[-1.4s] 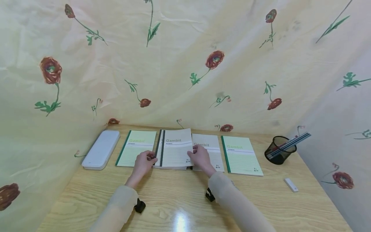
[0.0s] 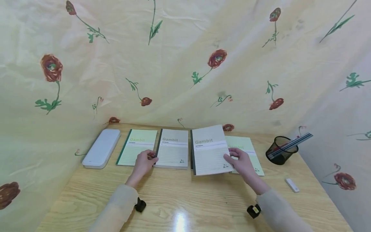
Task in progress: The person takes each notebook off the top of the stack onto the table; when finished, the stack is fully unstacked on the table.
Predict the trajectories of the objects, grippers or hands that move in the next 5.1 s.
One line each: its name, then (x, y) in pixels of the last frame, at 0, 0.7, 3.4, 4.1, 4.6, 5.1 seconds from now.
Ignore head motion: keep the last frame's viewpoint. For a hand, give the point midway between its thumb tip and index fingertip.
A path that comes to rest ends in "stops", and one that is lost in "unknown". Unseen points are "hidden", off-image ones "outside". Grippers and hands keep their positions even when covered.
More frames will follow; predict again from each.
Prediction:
gray Gambit notebook: (211, 150) (241, 167) (258, 204) stops
right hand: (232, 152) (262, 172) (285, 216) (267, 190) (250, 172) (236, 165)

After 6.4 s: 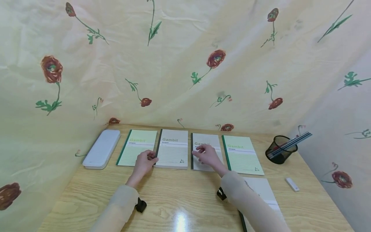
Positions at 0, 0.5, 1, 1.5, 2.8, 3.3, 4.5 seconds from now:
gray Gambit notebook: (173, 148) (173, 148) (173, 149) (173, 148) (184, 151) (194, 153) (210, 164)
right hand: (200, 151) (193, 151) (190, 152) (190, 153) (203, 151) (213, 155) (231, 167)

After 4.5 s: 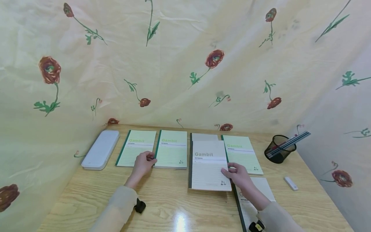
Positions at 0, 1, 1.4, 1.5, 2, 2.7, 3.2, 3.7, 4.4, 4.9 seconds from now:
gray Gambit notebook: (209, 164) (216, 192) (216, 200) (216, 201) (214, 203) stops
right hand: (230, 167) (236, 194) (236, 202) (236, 203) (235, 207) (234, 210) (237, 203) (231, 190) (217, 173) (206, 162)

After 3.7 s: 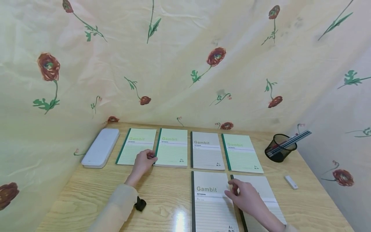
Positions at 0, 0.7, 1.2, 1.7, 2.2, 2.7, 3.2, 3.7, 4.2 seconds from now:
right hand: (232, 188) (217, 172) (206, 161) (198, 155) (193, 152) stops

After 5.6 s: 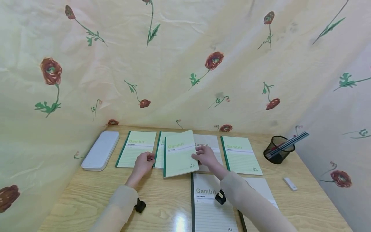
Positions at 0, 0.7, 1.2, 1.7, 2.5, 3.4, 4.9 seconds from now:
light green Gambit notebook: (180, 153) (181, 161) (182, 174) (177, 190) (169, 201) stops
right hand: (199, 152) (202, 162) (203, 175) (199, 191) (190, 205) (189, 209) (197, 175)

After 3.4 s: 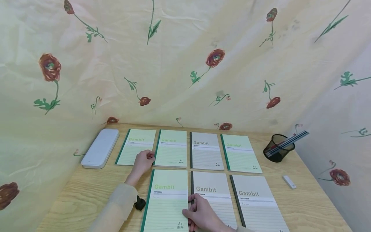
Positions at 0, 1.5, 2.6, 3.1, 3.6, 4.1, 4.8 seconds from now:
light green Gambit notebook: (171, 148) (171, 148) (171, 148) (171, 148) (181, 148) (182, 147) (178, 149)
right hand: (189, 207) (197, 173) (192, 154) stops

